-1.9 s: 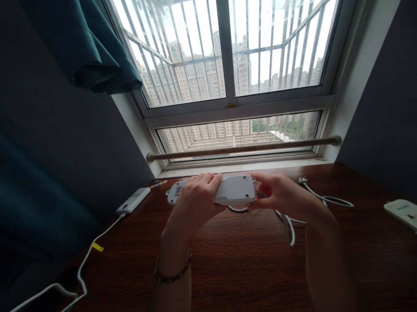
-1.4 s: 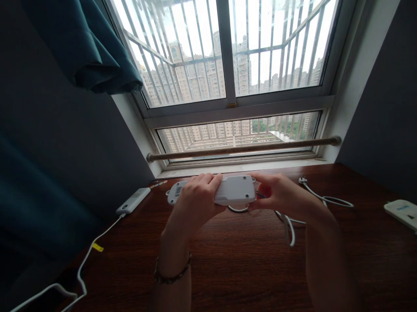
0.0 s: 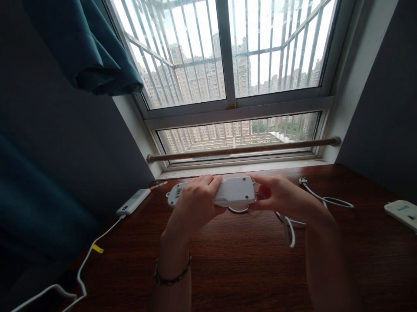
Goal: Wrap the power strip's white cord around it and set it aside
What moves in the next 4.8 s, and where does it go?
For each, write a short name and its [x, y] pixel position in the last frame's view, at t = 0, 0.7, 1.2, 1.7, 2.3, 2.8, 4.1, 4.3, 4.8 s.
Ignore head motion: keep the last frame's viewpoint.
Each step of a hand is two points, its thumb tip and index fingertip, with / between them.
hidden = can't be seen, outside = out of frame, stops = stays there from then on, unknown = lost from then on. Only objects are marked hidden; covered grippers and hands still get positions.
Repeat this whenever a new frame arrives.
white power strip with blue sockets and cord: [212, 192] [212, 191] [212, 192] [219, 217] [201, 178] [208, 181] [240, 180] [236, 179] [205, 161]
left hand: [222, 201]/[223, 180] [222, 202]/[223, 181] [223, 204]/[223, 182] [227, 238]/[224, 223] [210, 192]/[203, 173] [208, 169]/[214, 175] [229, 205]/[226, 170] [228, 202]/[225, 165] [212, 178]/[191, 160]
right hand: [251, 211]/[245, 193] [251, 211]/[244, 192] [250, 211]/[242, 191] [252, 227]/[242, 209] [264, 165]/[268, 164] [264, 165]/[267, 167] [247, 176]/[256, 182] [248, 178]/[255, 182] [240, 182]/[244, 186]

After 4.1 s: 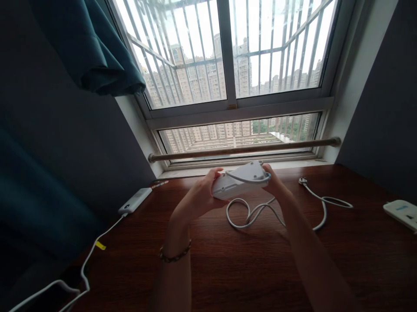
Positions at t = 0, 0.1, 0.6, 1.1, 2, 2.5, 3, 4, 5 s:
white power strip with blue sockets and cord: [240, 179] [236, 177] [206, 160] [221, 205] [192, 167] [142, 173] [187, 167] [218, 170] [236, 223]
left hand: [229, 202]/[227, 169] [228, 200]/[226, 164] [213, 176]/[192, 159] [214, 224]/[229, 193] [202, 173]/[193, 162] [159, 172]/[143, 165] [196, 173]/[186, 164] [226, 171]/[222, 167] [223, 236]/[237, 220]
right hand: [247, 175]/[256, 181] [248, 177]/[255, 181] [240, 181]/[244, 185] [234, 200]/[236, 198] [235, 202]/[237, 203] [281, 160]/[275, 169] [285, 168]/[288, 171] [242, 174]/[246, 180] [234, 194]/[232, 193]

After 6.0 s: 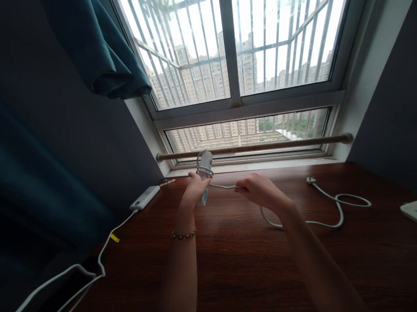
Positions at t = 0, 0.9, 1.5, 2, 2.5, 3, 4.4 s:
white power strip with blue sockets and cord: [205, 177] [241, 222] [234, 174] [240, 166] [244, 160] [238, 156] [240, 167]
right hand: [238, 190]/[242, 195] [240, 187]/[242, 186] [238, 185]/[237, 184] [246, 161]/[251, 172] [253, 155]/[258, 170] [241, 181]/[246, 175] [243, 172]/[245, 181]

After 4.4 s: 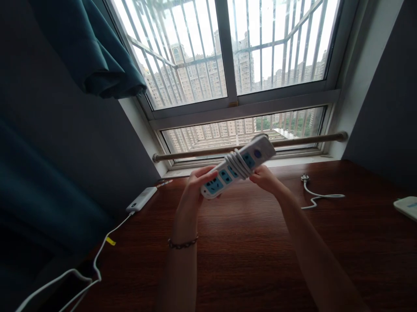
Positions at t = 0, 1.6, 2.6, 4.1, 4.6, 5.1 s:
white power strip with blue sockets and cord: [237, 166] [248, 172] [234, 167] [234, 155] [206, 153] [217, 151]
left hand: [219, 173]/[225, 173] [224, 174]/[234, 178] [231, 176]/[221, 172] [217, 161]/[223, 167] [198, 160]/[206, 165] [218, 165]/[207, 167]
right hand: [241, 171]/[242, 181] [240, 172]/[239, 177] [253, 190]/[248, 182] [252, 169]/[258, 171] [262, 174]/[262, 170] [263, 161]/[274, 156]

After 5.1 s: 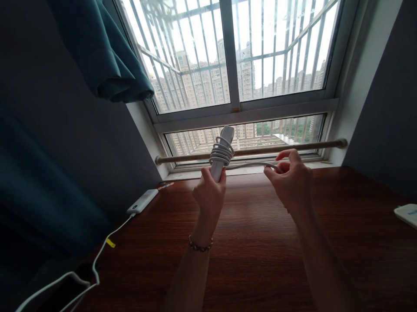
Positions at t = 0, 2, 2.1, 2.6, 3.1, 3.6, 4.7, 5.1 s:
white power strip with blue sockets and cord: [222, 154] [209, 153] [215, 153] [225, 155] [226, 158] [244, 164] [237, 153] [227, 156]
right hand: [266, 166]/[276, 161] [249, 171]/[247, 170] [254, 169]/[251, 166] [250, 174]/[245, 167] [246, 168]/[245, 167] [240, 177]/[246, 180] [256, 165]/[255, 159] [241, 173]/[243, 156]

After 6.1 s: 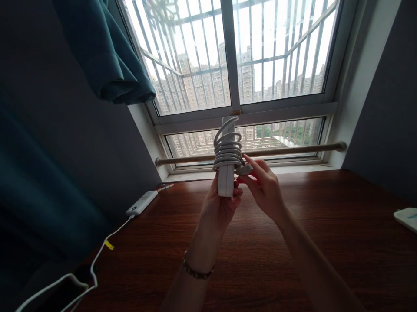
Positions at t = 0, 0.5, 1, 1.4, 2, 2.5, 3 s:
white power strip with blue sockets and cord: [227, 157] [239, 160] [240, 160] [246, 173] [365, 221] [409, 246] [409, 245]
left hand: [220, 175]/[235, 174] [232, 179]/[242, 178] unknown
right hand: [243, 176]/[242, 157] [244, 175]/[254, 165] [236, 180]/[235, 176] [253, 195]/[259, 196] [390, 248]/[394, 249] outside outside

